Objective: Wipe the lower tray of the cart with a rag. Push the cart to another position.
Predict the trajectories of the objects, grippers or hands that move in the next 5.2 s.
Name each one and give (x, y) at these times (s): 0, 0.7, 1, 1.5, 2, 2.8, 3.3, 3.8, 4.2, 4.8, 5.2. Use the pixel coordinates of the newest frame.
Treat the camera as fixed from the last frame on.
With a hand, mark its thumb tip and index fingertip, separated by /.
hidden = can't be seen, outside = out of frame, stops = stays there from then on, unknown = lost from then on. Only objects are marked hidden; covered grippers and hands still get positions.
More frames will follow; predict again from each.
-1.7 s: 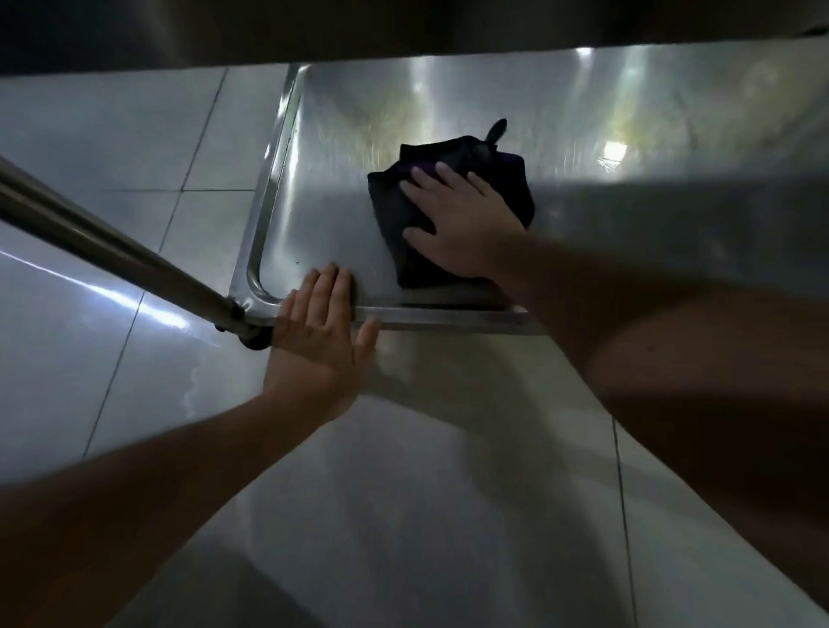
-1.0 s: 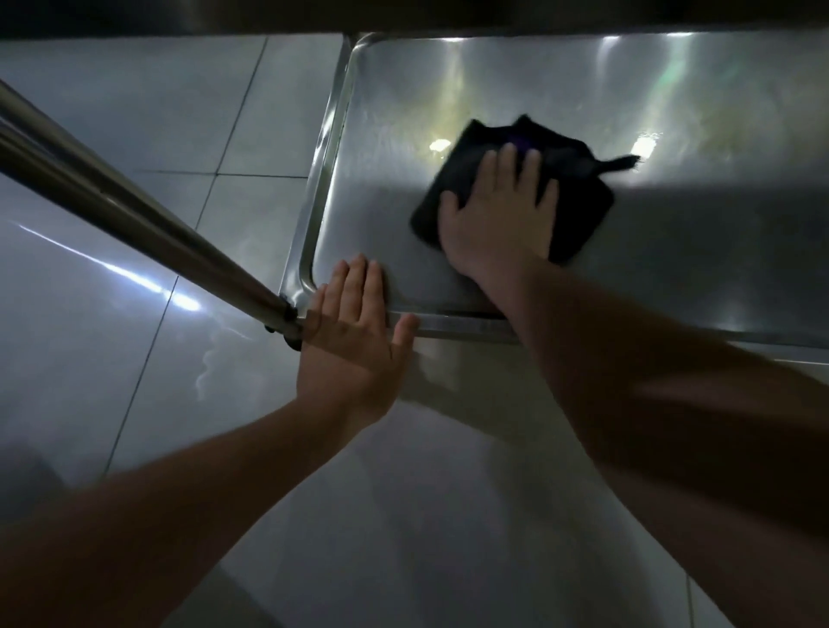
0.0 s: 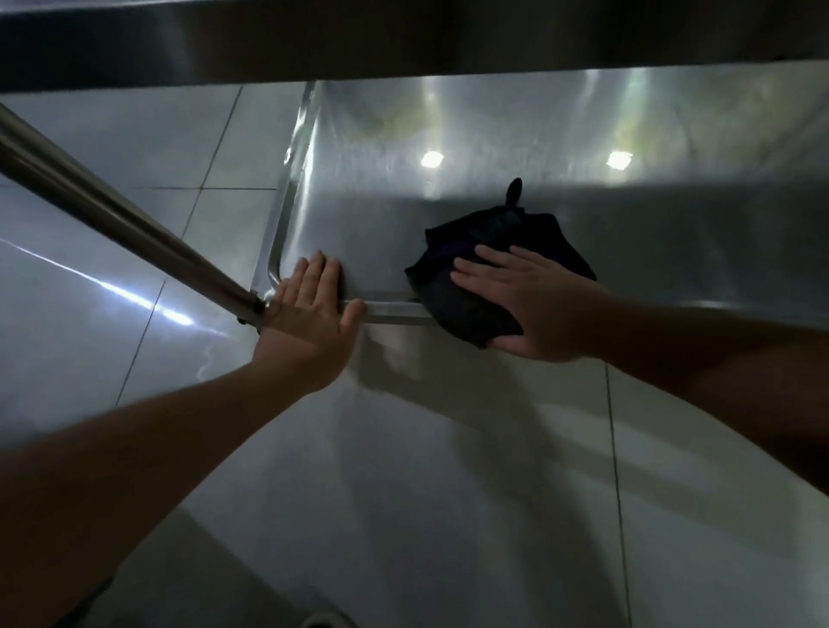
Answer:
black rag: (499, 265) (685, 280) (727, 291) outside hidden hidden hidden hidden hidden hidden hidden
left hand: (359, 296)/(330, 255) (517, 318)/(500, 257) (530, 336)/(508, 271) (616, 437)/(554, 390) unknown
right hand: (482, 340)/(454, 266) (650, 338)/(650, 274) (716, 333)/(682, 282) outside unknown

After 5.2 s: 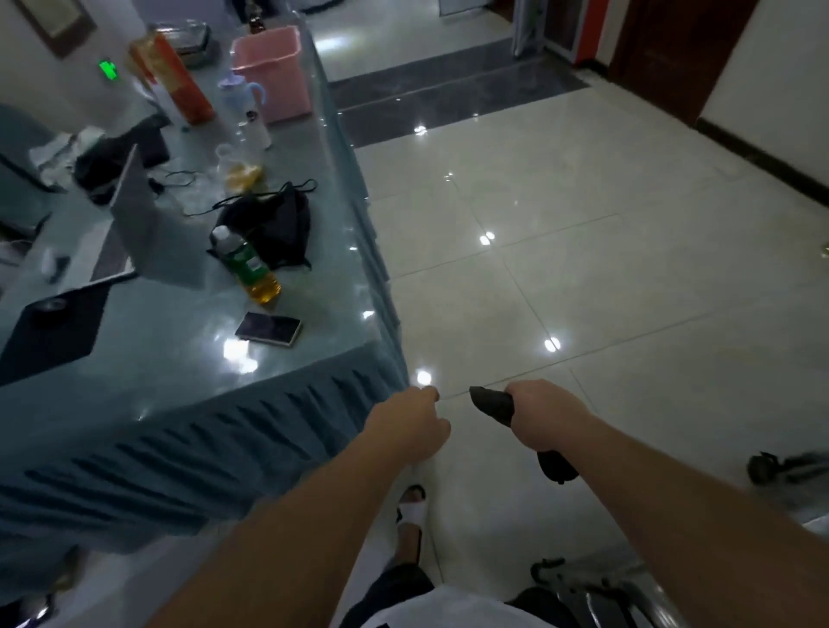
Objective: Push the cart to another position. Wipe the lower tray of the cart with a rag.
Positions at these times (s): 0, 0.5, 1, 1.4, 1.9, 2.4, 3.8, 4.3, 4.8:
black rag: (503, 408) (571, 351) (731, 330) (813, 332) (804, 326) (812, 362) (741, 509) (748, 519) (812, 523)
left hand: (439, 417)/(435, 400) (509, 319)/(512, 308) (674, 274)/(678, 269) (773, 268)/(781, 271) (817, 276)/(828, 290) (828, 313)/outside (750, 491)/(764, 504) (760, 480)/(774, 494) (781, 465)/(778, 466)
right hand: (523, 416)/(512, 412) (580, 361)/(575, 356) (741, 338)/(736, 340) (811, 340)/(811, 340) (800, 331)/(807, 327) (799, 360)/(797, 360) (727, 505)/(731, 507) (769, 524)/(761, 529) outside/(828, 536)

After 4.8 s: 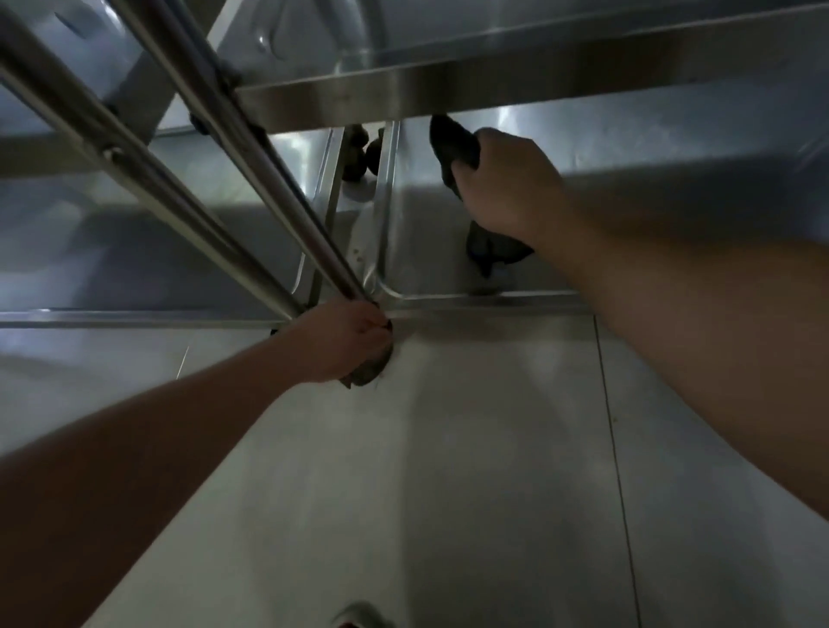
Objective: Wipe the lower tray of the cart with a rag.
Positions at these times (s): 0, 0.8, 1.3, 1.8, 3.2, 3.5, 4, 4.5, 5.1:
black rag: (473, 194) (492, 261) (432, 195) (426, 252) (776, 264) outside outside outside outside
left hand: (386, 328)/(382, 334) (357, 266)/(357, 271) (359, 268)/(357, 274) (358, 265)/(365, 269) (618, 358)/(634, 287) (701, 357)/(712, 280) (803, 348)/(817, 267) (796, 358)/(802, 274) (788, 364)/(801, 281)
right hand: (457, 156)/(470, 164) (462, 293)/(458, 254) (395, 207)/(409, 179) (384, 294)/(382, 253) (755, 326)/(729, 265) outside outside outside outside

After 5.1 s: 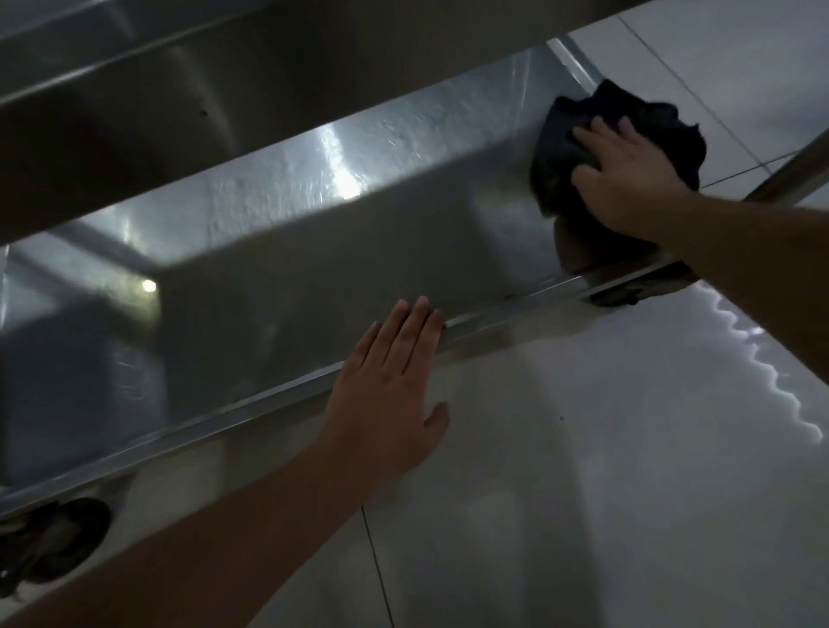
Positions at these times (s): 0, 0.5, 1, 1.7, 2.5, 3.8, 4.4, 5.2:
black rag: (615, 153) (492, 196) (501, 157) (473, 187) (443, 208) (159, 326) (161, 252) (354, 268)
left hand: (445, 402)/(429, 311) (445, 399)/(432, 310) (442, 397)/(432, 306) (212, 463)/(186, 396) (144, 496)/(113, 419) (128, 506)/(83, 433) (99, 527)/(45, 448) (95, 533)/(44, 446)
right hand: (576, 168)/(577, 131) (453, 229)/(441, 196) (436, 176)/(454, 134) (404, 210)/(429, 167) (375, 223)/(404, 180) (116, 380)/(121, 324) (97, 291)/(128, 242) (302, 295)/(323, 247)

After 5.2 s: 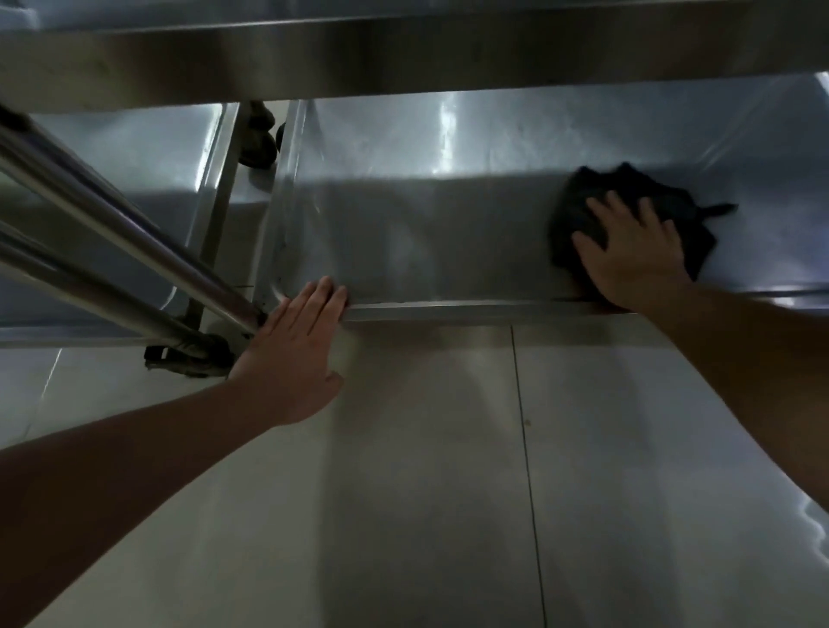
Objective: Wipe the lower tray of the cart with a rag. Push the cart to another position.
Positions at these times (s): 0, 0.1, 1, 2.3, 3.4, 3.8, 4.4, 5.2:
black rag: (631, 227) (679, 237) (516, 288) hidden hidden hidden hidden hidden
left hand: (342, 369)/(337, 283) (345, 371)/(337, 282) (402, 359)/(391, 271) unknown
right hand: (576, 234)/(592, 203) (616, 232)/(643, 207) (508, 329)/(466, 306) unknown

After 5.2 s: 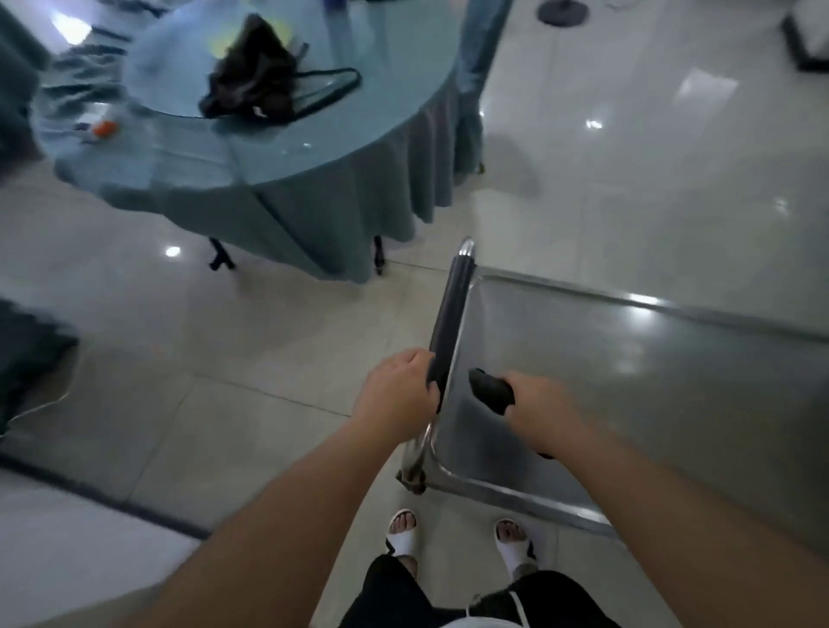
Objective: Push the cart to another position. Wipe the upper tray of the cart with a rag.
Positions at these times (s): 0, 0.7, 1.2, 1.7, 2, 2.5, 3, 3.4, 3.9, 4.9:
black rag: (495, 392) (476, 440) (494, 348) (508, 302) (504, 409) (531, 389) (561, 312) (559, 464) (617, 318) (659, 422)
left hand: (433, 379)/(431, 355) (485, 329)/(471, 293) (475, 335)/(467, 294) (478, 328)/(468, 295) (478, 330)/(472, 294) (483, 329)/(472, 294) (482, 329)/(471, 293) (483, 331)/(475, 296) (485, 330)/(474, 298) (488, 332)/(479, 304)
right hand: (514, 408)/(501, 398) (429, 463)/(430, 431) (446, 369)/(464, 331) (469, 317)/(479, 293) (458, 430)/(469, 394) (496, 415)/(502, 378) (525, 325)/(535, 301) (525, 501)/(527, 453) (581, 330)/(589, 305) (620, 440)/(627, 406)

